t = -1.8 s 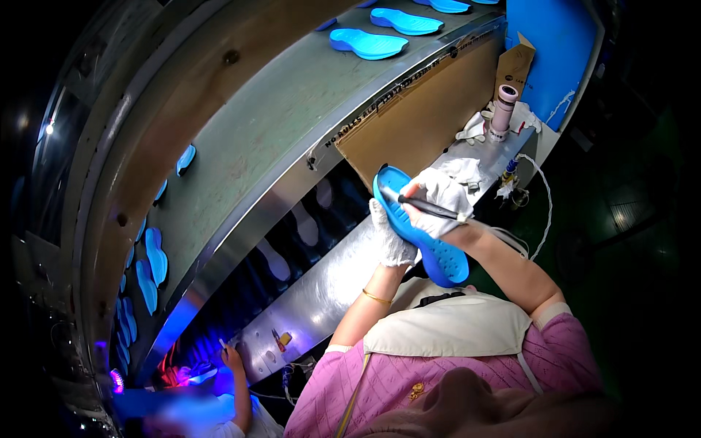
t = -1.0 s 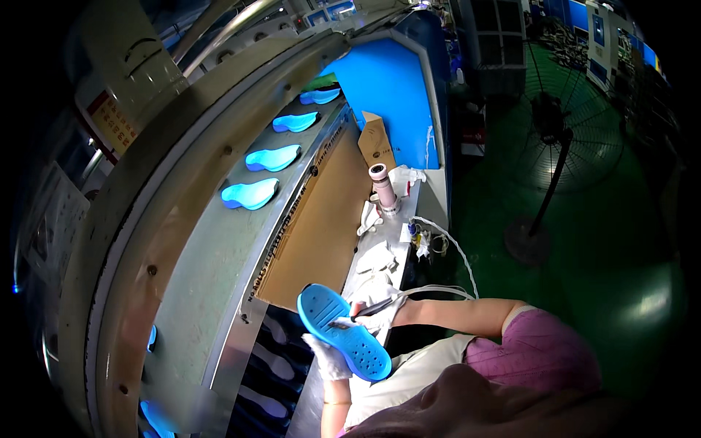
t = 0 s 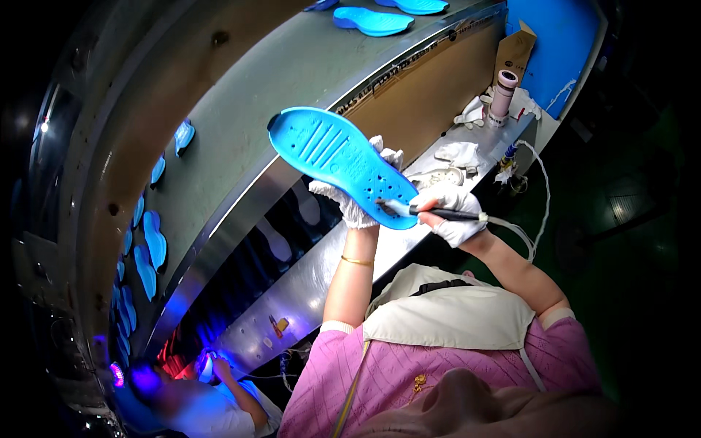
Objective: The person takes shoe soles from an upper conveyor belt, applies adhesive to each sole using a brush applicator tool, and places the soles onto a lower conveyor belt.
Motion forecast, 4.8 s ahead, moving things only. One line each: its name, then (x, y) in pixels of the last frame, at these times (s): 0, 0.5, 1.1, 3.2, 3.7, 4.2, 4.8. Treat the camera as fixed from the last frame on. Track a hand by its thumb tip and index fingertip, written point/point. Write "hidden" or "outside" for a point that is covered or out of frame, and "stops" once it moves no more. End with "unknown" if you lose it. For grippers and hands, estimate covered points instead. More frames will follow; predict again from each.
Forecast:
blue shoe sole: (342, 164) (371, 156) (398, 177) (387, 185) (396, 154) (371, 148) (372, 151)
black brush applicator with hose: (440, 212) (440, 217) (433, 208) (431, 235) (452, 220) (449, 210) (447, 245)
left hand: (307, 189)/(358, 136) (330, 178)/(394, 144) (390, 145)/(405, 158) (347, 166)/(385, 154) (358, 173)/(402, 149) (339, 176)/(375, 140) (332, 170)/(380, 140)
right hand: (422, 216)/(417, 212) (430, 235)/(426, 225) (421, 226)/(419, 221) (423, 234)/(423, 226) (434, 214)/(436, 206) (425, 221)/(427, 216) (426, 249)/(425, 241)

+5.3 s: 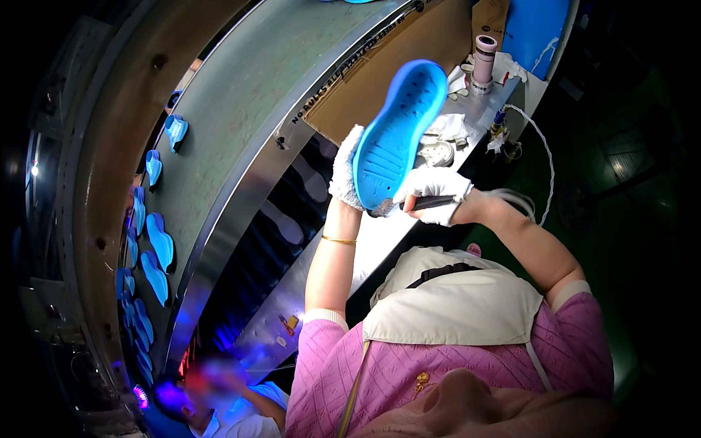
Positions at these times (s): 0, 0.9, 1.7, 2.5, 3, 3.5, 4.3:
blue shoe sole: (394, 136) (414, 165) (391, 150) (395, 159) (385, 138) (316, 26) (316, 26)
black brush applicator with hose: (428, 203) (470, 165) (434, 184) (448, 151) (463, 136) (459, 149) (458, 135)
left hand: (357, 127)/(388, 128) (383, 140)/(408, 150) (358, 162)/(391, 148) (360, 163)/(400, 154) (347, 150)/(380, 134) (280, 101)/(275, 81) (135, 256)/(137, 242)
right hand: (414, 213)/(414, 208) (455, 186)/(450, 178) (412, 192)/(410, 188) (432, 156)/(430, 148) (445, 136)/(441, 131) (446, 156)/(447, 148) (435, 147)/(433, 137)

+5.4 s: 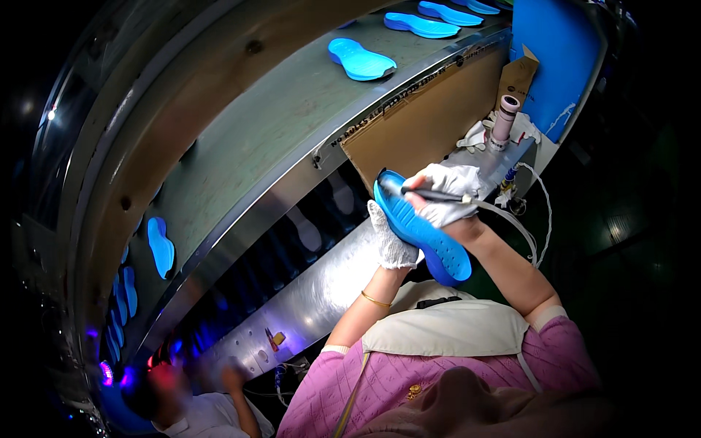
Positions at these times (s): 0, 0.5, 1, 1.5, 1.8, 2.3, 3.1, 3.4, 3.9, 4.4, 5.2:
blue shoe sole: (422, 227) (407, 231) (408, 228) (372, 201) (353, 198) (380, 186) (404, 209) (400, 205) (399, 228) (416, 223) (404, 211)
black brush applicator with hose: (433, 195) (436, 219) (443, 247) (451, 236) (455, 237) (447, 247) (448, 241) (456, 228) (467, 208) (443, 233) (461, 219)
left hand: (365, 203)/(398, 185) (352, 198)/(394, 188) (371, 220)/(402, 212) (333, 208)/(392, 177) (314, 220)/(368, 168) (340, 205)/(402, 171) (405, 175)/(413, 184) (390, 171)/(408, 183) (374, 205)/(402, 201) (376, 200)/(409, 192) (351, 202)/(402, 181)
right hand: (412, 193)/(416, 187) (415, 224)/(417, 215) (428, 247)/(430, 239) (426, 247)/(428, 239) (431, 247)/(430, 245) (432, 258)/(432, 249) (435, 256)/(435, 252) (443, 243)/(446, 240) (446, 211)/(450, 204) (428, 232)/(431, 225) (439, 229)/(439, 224)

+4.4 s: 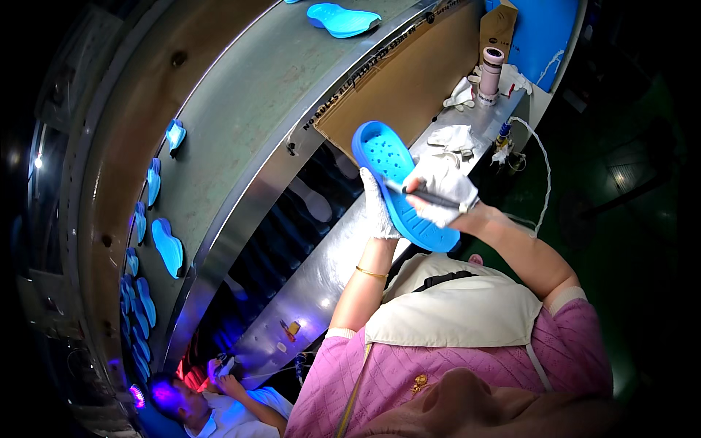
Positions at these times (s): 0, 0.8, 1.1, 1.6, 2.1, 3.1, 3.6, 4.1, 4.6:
blue shoe sole: (401, 189) (385, 179) (381, 150) (354, 147) (354, 141) (421, 185) (394, 151) (390, 158) (409, 185)
black brush applicator with hose: (429, 197) (446, 180) (436, 209) (440, 200) (444, 224) (450, 201) (445, 202) (422, 222) (464, 117)
left hand: (358, 173)/(393, 158) (332, 179)/(381, 149) (343, 176)/(382, 143) (324, 180)/(362, 139) (316, 168)/(365, 133) (392, 157)/(407, 166) (356, 159)/(397, 145) (360, 172)/(393, 154) (372, 188)/(422, 176)
right hand: (414, 198)/(415, 190) (425, 193)/(423, 188) (421, 212)/(421, 206) (417, 217)/(415, 210) (423, 236)/(421, 229) (439, 221)/(435, 217) (429, 214)/(428, 209) (409, 223)/(407, 217) (441, 123)/(442, 120)

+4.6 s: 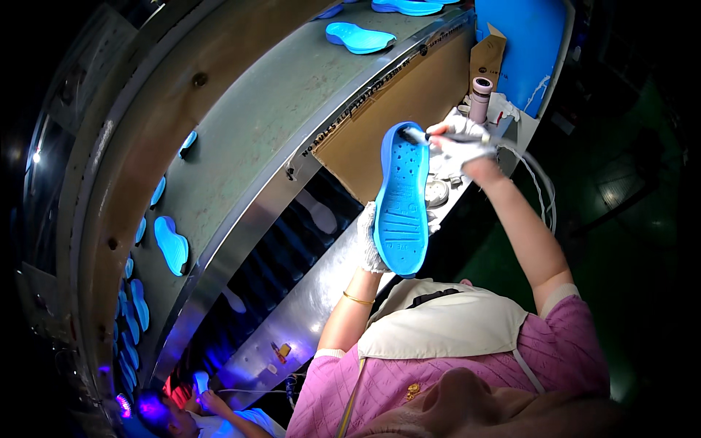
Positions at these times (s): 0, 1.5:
blue shoe sole: (402, 198) (310, 70)
black brush applicator with hose: (451, 138) (432, 192)
left hand: (368, 200)/(414, 192) (188, 259)/(179, 253)
right hand: (431, 144)/(432, 141) (422, 202)/(422, 189)

